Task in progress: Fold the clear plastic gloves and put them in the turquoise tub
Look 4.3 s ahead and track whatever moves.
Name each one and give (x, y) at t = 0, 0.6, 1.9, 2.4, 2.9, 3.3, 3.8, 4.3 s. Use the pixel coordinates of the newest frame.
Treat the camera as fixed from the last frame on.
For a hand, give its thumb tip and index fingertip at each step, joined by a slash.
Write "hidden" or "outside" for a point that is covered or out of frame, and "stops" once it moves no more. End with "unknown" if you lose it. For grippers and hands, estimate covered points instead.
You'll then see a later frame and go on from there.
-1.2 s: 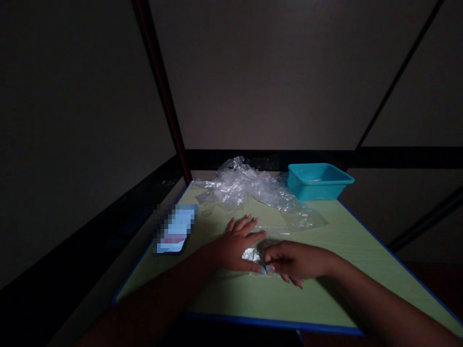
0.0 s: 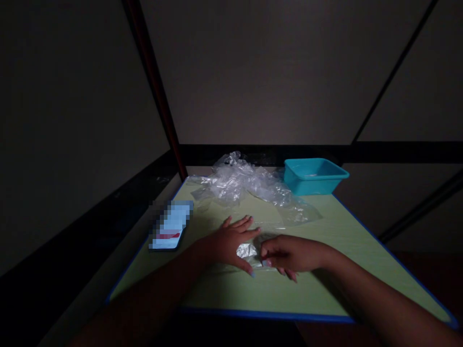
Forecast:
clear plastic glove: (250, 254) (250, 252) (249, 249) stops
left hand: (254, 278)/(260, 230) (248, 274)/(257, 228) (241, 231)/(240, 207) (229, 213)/(223, 205) (226, 214)/(223, 207) (228, 215)/(224, 210) (228, 215)/(226, 209) (236, 221)/(244, 211)
right hand: (266, 264)/(270, 266) (269, 262)/(289, 274) (270, 258)/(294, 275) (271, 222)/(274, 227) (270, 222)/(275, 217) (270, 226)/(277, 224) (268, 225)/(271, 225) (269, 228)/(268, 230)

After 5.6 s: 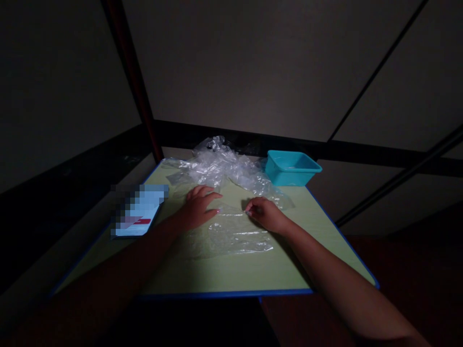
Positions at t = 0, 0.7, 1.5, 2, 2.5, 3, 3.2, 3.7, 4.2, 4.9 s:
left hand: (217, 210)/(221, 198) (215, 214)/(219, 197) (215, 212)/(233, 203) (218, 212)/(221, 209) (221, 218)/(231, 211) (228, 223)/(226, 222) (227, 219)/(229, 217) (215, 193)/(223, 197) (216, 193)/(219, 204) (214, 220)/(224, 217)
right hand: (250, 213)/(247, 214) (245, 213)/(245, 212) (250, 219)/(244, 217) (247, 216)/(247, 214) (245, 221)/(241, 214) (246, 219)/(242, 218) (246, 221)/(241, 220) (247, 223)/(240, 222) (246, 224)/(240, 222) (243, 221)/(239, 217)

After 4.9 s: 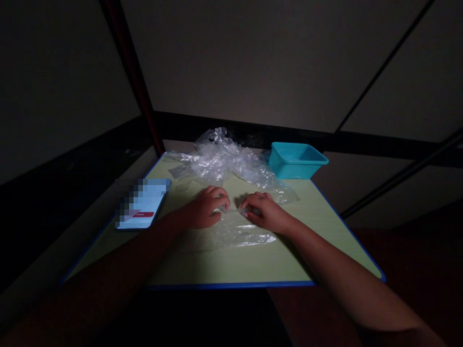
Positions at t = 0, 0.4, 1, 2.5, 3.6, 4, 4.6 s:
left hand: (217, 213)/(227, 211) (217, 214)/(229, 210) (221, 218)/(218, 211) (215, 202)/(217, 194) (219, 199)/(204, 206) (199, 221)/(212, 212) (204, 210)/(212, 208)
right hand: (246, 214)/(242, 210) (249, 210)/(245, 209) (249, 211)/(246, 210) (256, 213)/(249, 212) (254, 214)/(249, 214) (248, 212)/(248, 210) (245, 217)/(244, 209)

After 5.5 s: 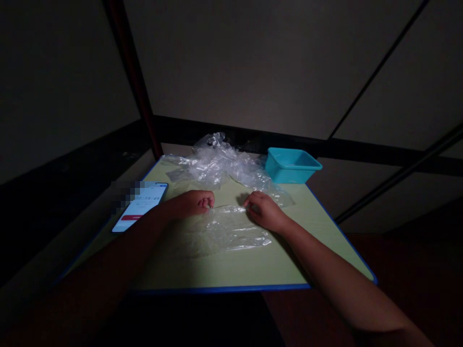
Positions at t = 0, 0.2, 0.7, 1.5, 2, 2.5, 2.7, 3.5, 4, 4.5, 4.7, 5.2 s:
left hand: (209, 212)/(210, 210) (208, 213)/(213, 211) (206, 213)/(210, 211) (214, 195)/(202, 203) (213, 212)/(203, 213) (208, 221)/(199, 222) (209, 219)/(196, 222) (212, 191)/(209, 201) (215, 199)/(212, 205) (215, 217)/(216, 212) (217, 205)/(215, 206) (225, 192)/(225, 209)

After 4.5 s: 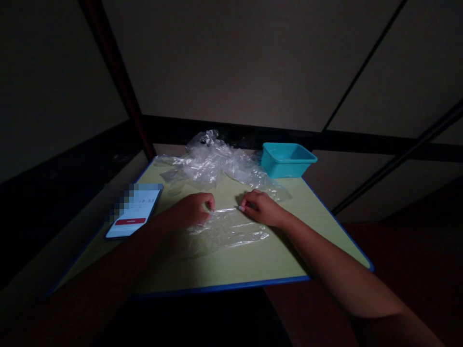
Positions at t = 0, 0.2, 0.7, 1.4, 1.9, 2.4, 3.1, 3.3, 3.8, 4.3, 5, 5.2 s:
left hand: (211, 216)/(213, 211) (213, 204)/(211, 205) (220, 190)/(222, 207) (220, 190)/(222, 206) (220, 189)/(222, 207) (219, 190)/(223, 208) (219, 190)/(222, 205) (214, 181)/(222, 201) (211, 180)/(224, 204) (212, 181)/(224, 204) stops
right hand: (241, 209)/(243, 210) (242, 209)/(243, 210) (243, 209)/(242, 209) (240, 202)/(236, 204) (242, 196)/(245, 198) (245, 193)/(239, 199) (243, 195)/(247, 198) (243, 195)/(246, 198) (244, 194)/(247, 199) (241, 195)/(237, 195) (233, 234)/(224, 206) (236, 232)/(229, 205)

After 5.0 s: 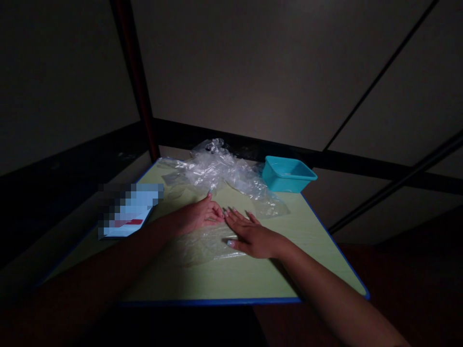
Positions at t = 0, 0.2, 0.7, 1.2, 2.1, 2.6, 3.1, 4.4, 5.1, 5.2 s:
left hand: (215, 189)/(220, 214) (215, 190)/(220, 215) (216, 190)/(220, 215) (205, 180)/(214, 200) (199, 179)/(201, 196) (194, 177)/(189, 197) (199, 177)/(205, 200) (207, 180)/(218, 200) (209, 182)/(222, 201) (209, 181)/(222, 202)
right hand: (229, 244)/(222, 215) (232, 243)/(228, 214) (240, 240)/(243, 210) (237, 232)/(237, 205) (237, 231)/(232, 206) (236, 233)/(232, 208) unknown

